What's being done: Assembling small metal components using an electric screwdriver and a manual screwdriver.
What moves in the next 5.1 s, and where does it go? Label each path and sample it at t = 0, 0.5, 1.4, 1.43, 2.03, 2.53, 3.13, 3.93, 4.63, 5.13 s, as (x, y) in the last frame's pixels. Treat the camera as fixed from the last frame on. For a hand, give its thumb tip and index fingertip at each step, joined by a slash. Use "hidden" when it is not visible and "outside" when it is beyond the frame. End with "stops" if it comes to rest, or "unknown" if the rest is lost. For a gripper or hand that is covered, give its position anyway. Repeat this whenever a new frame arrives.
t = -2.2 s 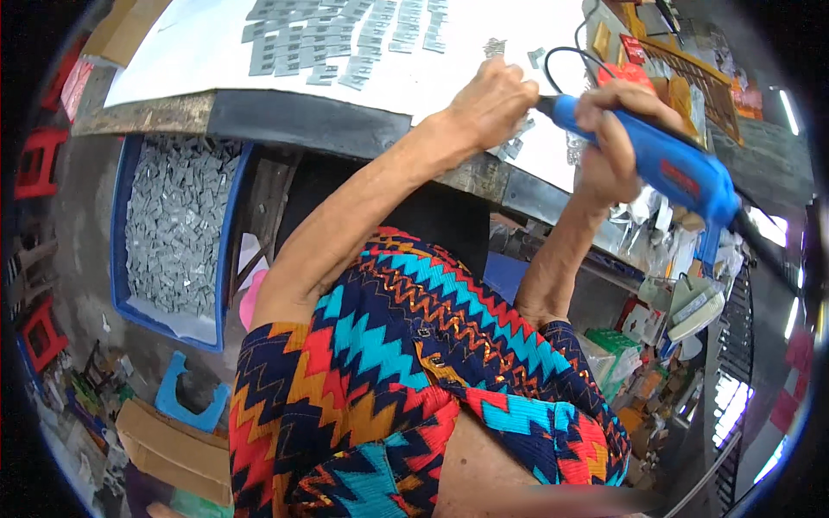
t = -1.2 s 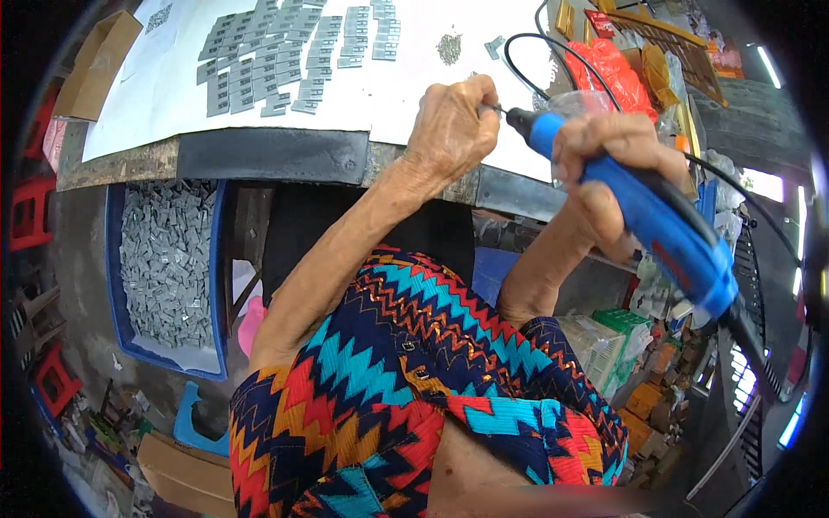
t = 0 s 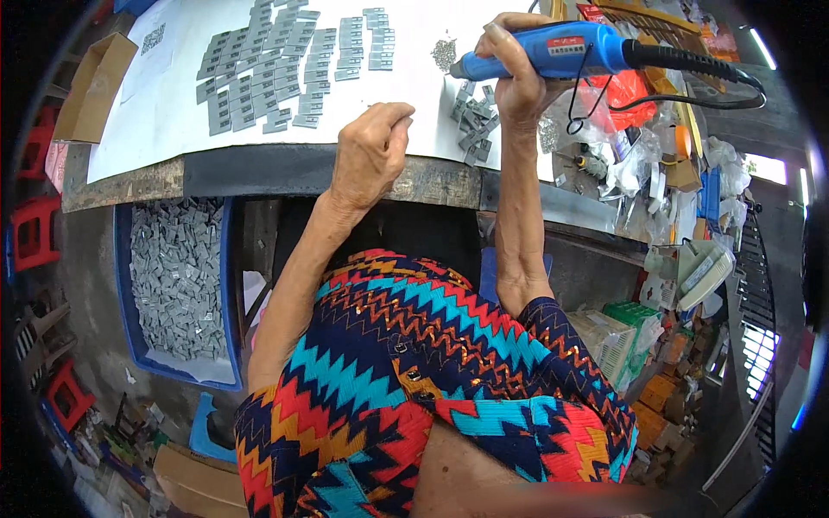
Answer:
blue electric screwdriver: (551, 52) (563, 57) (566, 71) (563, 70) (562, 66) (563, 69) (571, 78) (532, 35) (478, 16) (478, 20)
small gray rectangular piece: (381, 66) (381, 66) hidden hidden hidden hidden hidden (389, 81) stops
left hand: (404, 122)/(410, 111) (411, 104)/(412, 89) (414, 88)/(410, 80) (413, 88)/(409, 81) (414, 89)/(410, 85) (406, 89)/(406, 76) (374, 72)/(382, 64) (381, 82)/(382, 76) stops
right hand: (495, 34)/(506, 18) (519, 32)/(528, 18) (547, 46)/(540, 26) (546, 46)/(539, 25) (535, 45)/(529, 23) (537, 45)/(535, 22) (534, 55)/(548, 37) (484, 8)/outside (424, 6)/outside (411, 16)/(426, 1)

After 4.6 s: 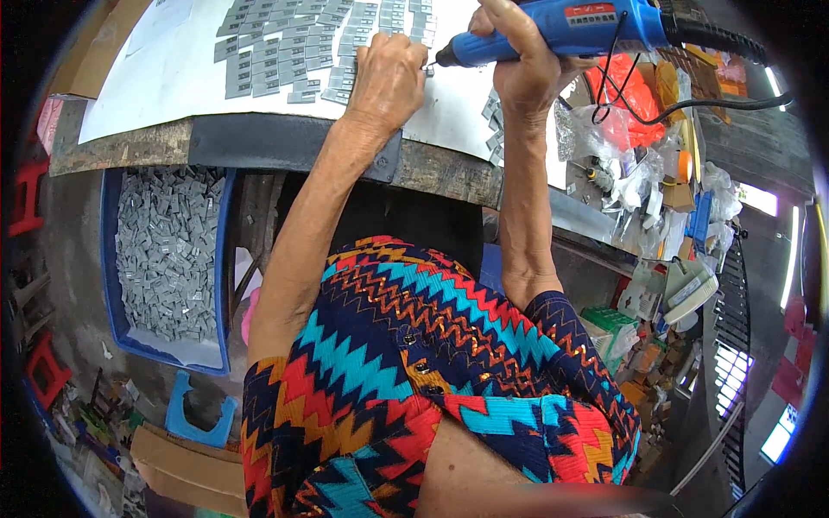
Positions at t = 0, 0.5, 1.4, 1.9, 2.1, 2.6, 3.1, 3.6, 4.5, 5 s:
blue electric screwdriver: (557, 28) (555, 32) (560, 39) (586, 57) (590, 63) (592, 68) (603, 81) (605, 92) (605, 89) (598, 87)
right hand: (506, 4)/outside (490, 10)/outside (502, 18)/(517, 6) (526, 25)/(545, 12) (534, 28)/(555, 14) (544, 31)/(567, 20) (559, 41)/(580, 27) (568, 54)/(593, 48) (567, 52)/(590, 43) (559, 52)/(576, 43)

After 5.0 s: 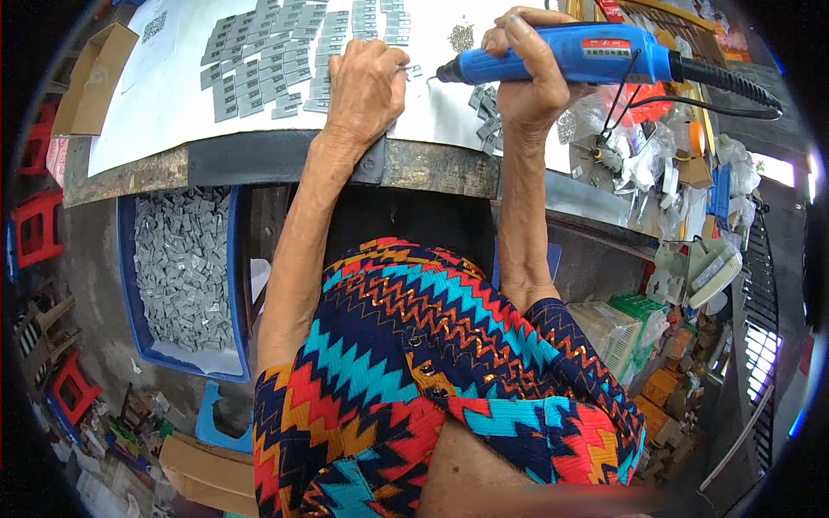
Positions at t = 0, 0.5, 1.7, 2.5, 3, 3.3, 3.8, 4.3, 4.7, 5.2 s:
blue electric screwdriver: (567, 54) (563, 59) (644, 156) (628, 138) (633, 148) (636, 150) (635, 152) (632, 148) (611, 125) (601, 130)
small gray rectangular piece: (413, 71) (413, 72) hidden (439, 33) stops
left hand: (400, 72)/(401, 63) (408, 79)/(402, 64) (414, 48)/(412, 46) (461, 112)/(459, 105) (443, 107)/(459, 110) (443, 109)/(458, 114) (442, 108)/(455, 121) (428, 108)/(451, 118) (324, 101)/(326, 85) (321, 120)/(322, 109)
right hand: (517, 26)/(535, 12) (514, 34)/(529, 20) (613, 126)/(631, 102) (612, 114)/(620, 80) (641, 139)/(652, 101) (644, 144)/(653, 102) (642, 146)/(651, 100) (641, 135)/(655, 96) (622, 113)/(633, 70) (605, 117)/(608, 66)

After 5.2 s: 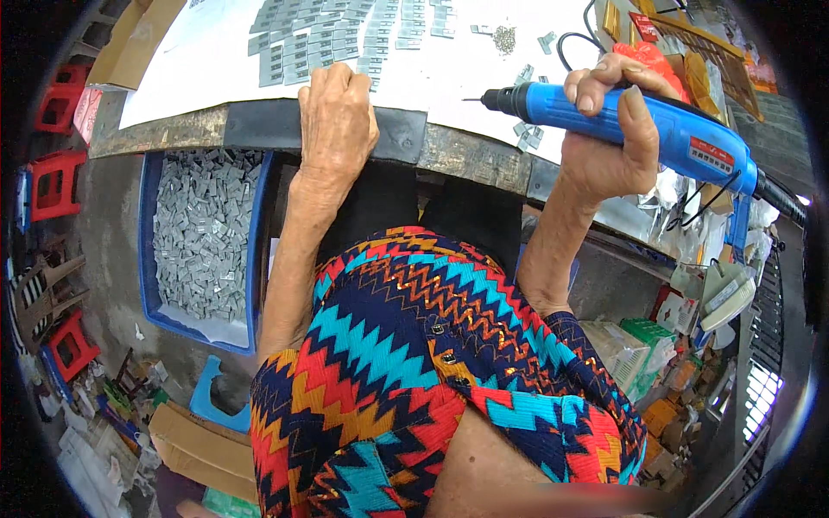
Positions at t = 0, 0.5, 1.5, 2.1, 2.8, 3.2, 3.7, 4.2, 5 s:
blue electric screwdriver: (632, 124) (630, 124) (546, 24) (506, 8) (498, 4) (496, 1) (523, 8) (569, 34) (616, 95)
small gray rectangular piece: (373, 87) (378, 90) (410, 85) (409, 86) (412, 85) (411, 84) (396, 80) (398, 70) (412, 71)
left hand: (363, 99)/(364, 89) (366, 89)/(360, 85) (403, 85)/(404, 77) (404, 84)/(405, 77) (405, 82)/(406, 74) (400, 85)/(406, 76) (396, 80)/(400, 75) (399, 79)/(398, 58) (403, 75)/(396, 69)
right hand: (636, 113)/(640, 66) (624, 104)/(637, 67) (481, 1)/outside (433, 1)/outside (417, 4)/outside (405, 9)/outside (409, 13)/outside (485, 16)/outside (583, 72)/(589, 41)

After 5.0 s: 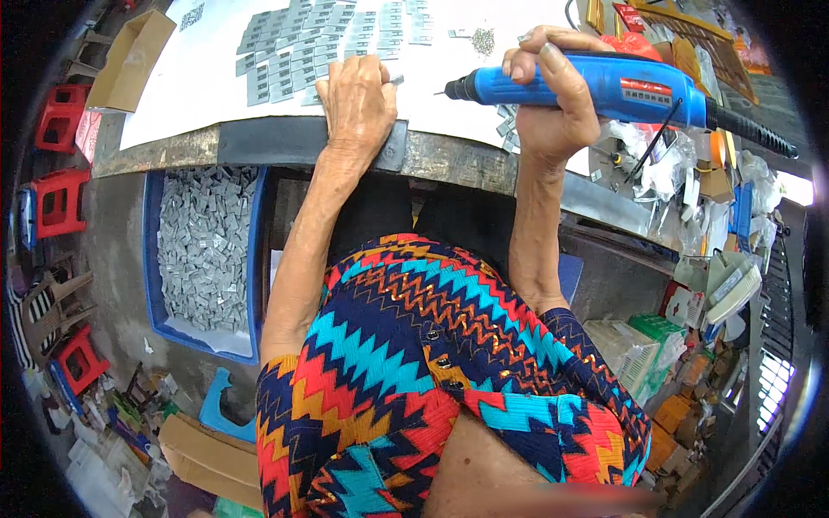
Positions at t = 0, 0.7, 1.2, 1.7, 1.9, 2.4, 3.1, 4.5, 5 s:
blue electric screwdriver: (589, 85) (602, 114) (606, 127) (610, 136) (611, 137) (623, 150) (584, 122) (561, 107) (553, 107)
small gray rectangular piece: (395, 80) (432, 99) (434, 108) (429, 119) (428, 121) (411, 115) (384, 122) (346, 145) (379, 152)
left hand: (387, 85)/(379, 79) (418, 97)/(431, 90) (417, 103)/(432, 105) (421, 106)/(435, 117) (421, 108)/(436, 118) (406, 110)/(416, 115) (372, 117)/(392, 111) (337, 148)/(352, 136) (373, 157)/(383, 144)
right hand: (554, 66)/(557, 34) (596, 95)/(597, 60) (599, 109)/(604, 80) (605, 119)/(607, 89) (606, 121)/(608, 93) (621, 135)/(625, 107) (573, 96)/(568, 103) (545, 96)/(579, 107) (543, 105)/(568, 109)

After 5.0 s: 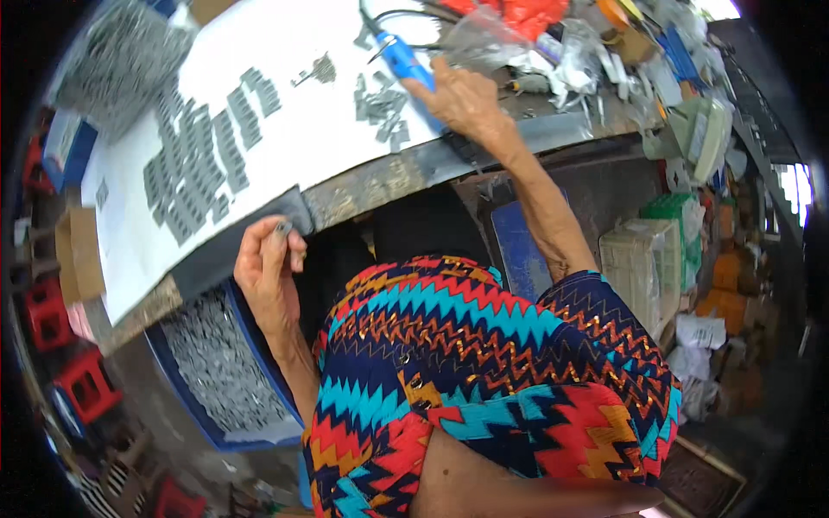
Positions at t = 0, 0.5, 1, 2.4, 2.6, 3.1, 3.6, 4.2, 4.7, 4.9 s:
manual screwdriver with gray and yellow handle: (528, 84) (528, 84) (520, 85) (372, 257) (376, 269) (367, 279) (370, 278) (367, 291) (373, 283) (374, 273)
small gray rectangular piece: (282, 229) (307, 209) (317, 236) (326, 244) (317, 250) (311, 249) (316, 246) (321, 236) (325, 244) (330, 242)
left hand: (279, 236)/(283, 220) (298, 213)/(304, 205) (309, 239)/(312, 232) (324, 250)/(333, 240) (315, 253)/(323, 244) (309, 255)/(316, 243) (316, 250)/(320, 240) (331, 249)/(329, 243) stops
right hand: (408, 86)/(438, 72) (529, 93)/(530, 85) (528, 93)/(522, 70) (377, 268)/(365, 239) (379, 274)/(365, 247) (375, 279)/(358, 254) (379, 274)/(359, 252) (378, 271)/(346, 263) (377, 282)/(359, 260) (380, 276)/(363, 252)

